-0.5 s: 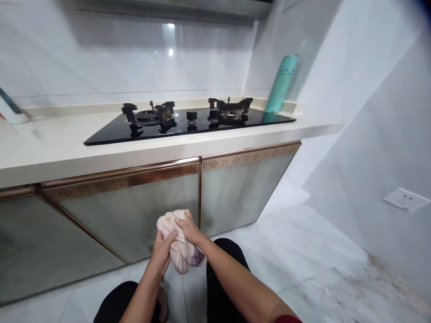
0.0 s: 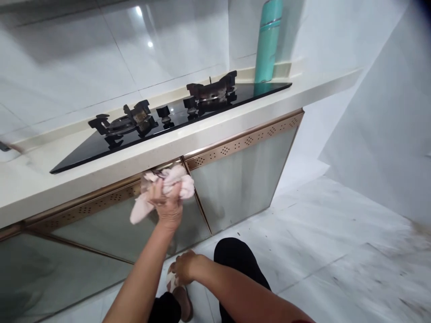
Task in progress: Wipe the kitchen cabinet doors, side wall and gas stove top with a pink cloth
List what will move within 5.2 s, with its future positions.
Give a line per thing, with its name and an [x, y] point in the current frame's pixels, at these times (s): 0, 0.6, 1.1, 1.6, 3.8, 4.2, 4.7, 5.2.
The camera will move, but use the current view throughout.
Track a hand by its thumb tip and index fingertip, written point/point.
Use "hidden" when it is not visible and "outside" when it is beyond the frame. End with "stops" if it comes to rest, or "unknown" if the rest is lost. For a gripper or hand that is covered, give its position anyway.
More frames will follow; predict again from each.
pink cloth: [167, 187] [173, 221] [171, 213] [129, 208] [137, 245] [45, 243] [111, 241] [179, 238]
left hand: [177, 193]/[179, 186] [175, 223]/[179, 219] [176, 216]/[178, 216] [133, 215]/[131, 207] [135, 249]/[132, 244] [55, 243]/[19, 250] unknown
right hand: [173, 288]/[173, 277] [175, 301]/[173, 289] [172, 299]/[169, 287] [173, 292]/[168, 283] [170, 280]/[164, 276] [168, 230]/[163, 220] [169, 232]/[166, 218] unknown

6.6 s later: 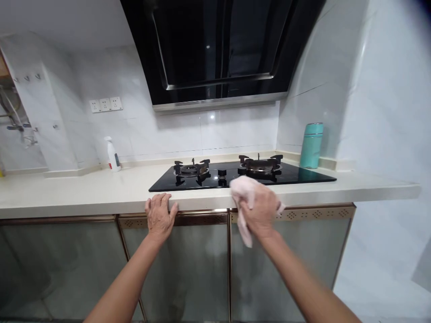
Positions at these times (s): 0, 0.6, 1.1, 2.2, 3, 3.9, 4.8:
pink cloth: [248, 197] [215, 203] [368, 188] [194, 205] [195, 196] [135, 199] [149, 198]
left hand: [175, 204]/[172, 196] [168, 201]/[170, 195] [170, 199]/[171, 195] [171, 202]/[169, 194] [210, 204]/[204, 192] [144, 193]/[145, 198] [150, 202]/[150, 192]
right hand: [245, 198]/[251, 186] [211, 193]/[214, 182] [364, 174]/[381, 175] [177, 191]/[189, 185] [217, 194]/[214, 191] [219, 193]/[219, 194] [220, 193]/[220, 192]

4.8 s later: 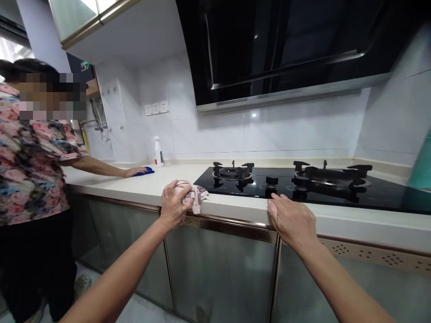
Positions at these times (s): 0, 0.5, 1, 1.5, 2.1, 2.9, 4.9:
pink cloth: [190, 195] [211, 183] [243, 191] [185, 188] [208, 194] [258, 202] outside
left hand: [190, 198]/[191, 188] [216, 182]/[215, 177] [270, 198]/[262, 196] [189, 190]/[186, 179] [213, 204]/[211, 188] [224, 200]/[227, 195] [230, 200]/[222, 194]
right hand: [270, 202]/[269, 200] [270, 201]/[269, 200] [272, 202]/[271, 199] [270, 202]/[268, 199] [268, 199]/[267, 200] [237, 206]/[241, 195] outside

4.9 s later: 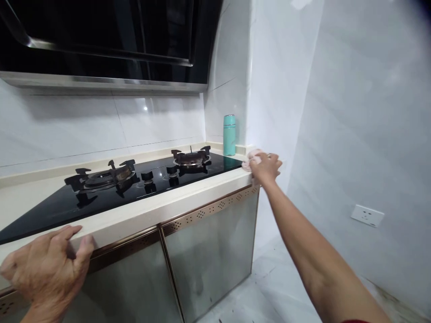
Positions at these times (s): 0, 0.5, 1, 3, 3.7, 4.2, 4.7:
pink cloth: [256, 163] [198, 186] hidden hidden [209, 270] [229, 236] [230, 173]
left hand: [87, 235]/[78, 228] [82, 240]/[75, 224] [86, 231]/[75, 228] [88, 236]/[82, 229] [89, 237]/[84, 229] stops
right hand: [252, 162]/[254, 158] [201, 194]/[200, 180] unknown

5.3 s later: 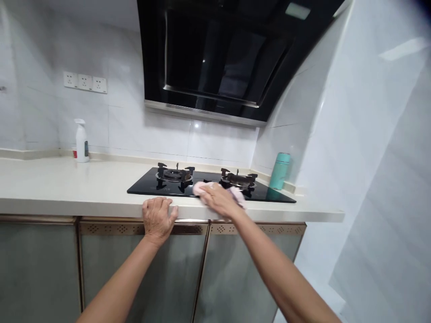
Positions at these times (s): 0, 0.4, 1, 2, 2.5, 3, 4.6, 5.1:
pink cloth: [219, 196] [190, 196] [286, 205] [186, 205] [211, 205] [156, 186] [104, 206] [156, 208]
left hand: [175, 206]/[172, 202] [170, 208]/[170, 202] [173, 206]/[171, 202] [176, 196]/[170, 183] [222, 200]/[215, 190] [158, 182]/[155, 178] [104, 197]/[110, 189] [154, 203]/[158, 186]
right hand: [201, 192]/[197, 188] [181, 196]/[180, 190] [279, 194]/[286, 196] [220, 183]/[218, 190] [229, 198]/[227, 195] stops

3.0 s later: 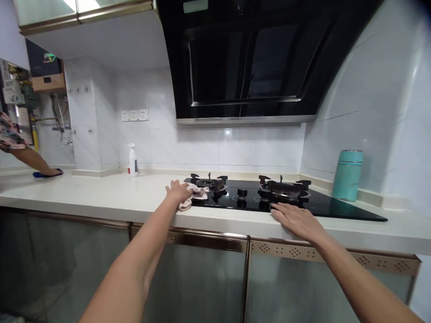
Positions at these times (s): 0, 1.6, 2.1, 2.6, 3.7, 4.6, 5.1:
pink cloth: [190, 195] [148, 212] [190, 217] [189, 203] [191, 195] [230, 212] [204, 210]
left hand: [191, 191]/[188, 187] [148, 205]/[152, 197] [187, 212]/[190, 195] [173, 183]/[172, 175] [198, 194]/[198, 189] [252, 211]/[249, 201] [216, 212]/[212, 205]

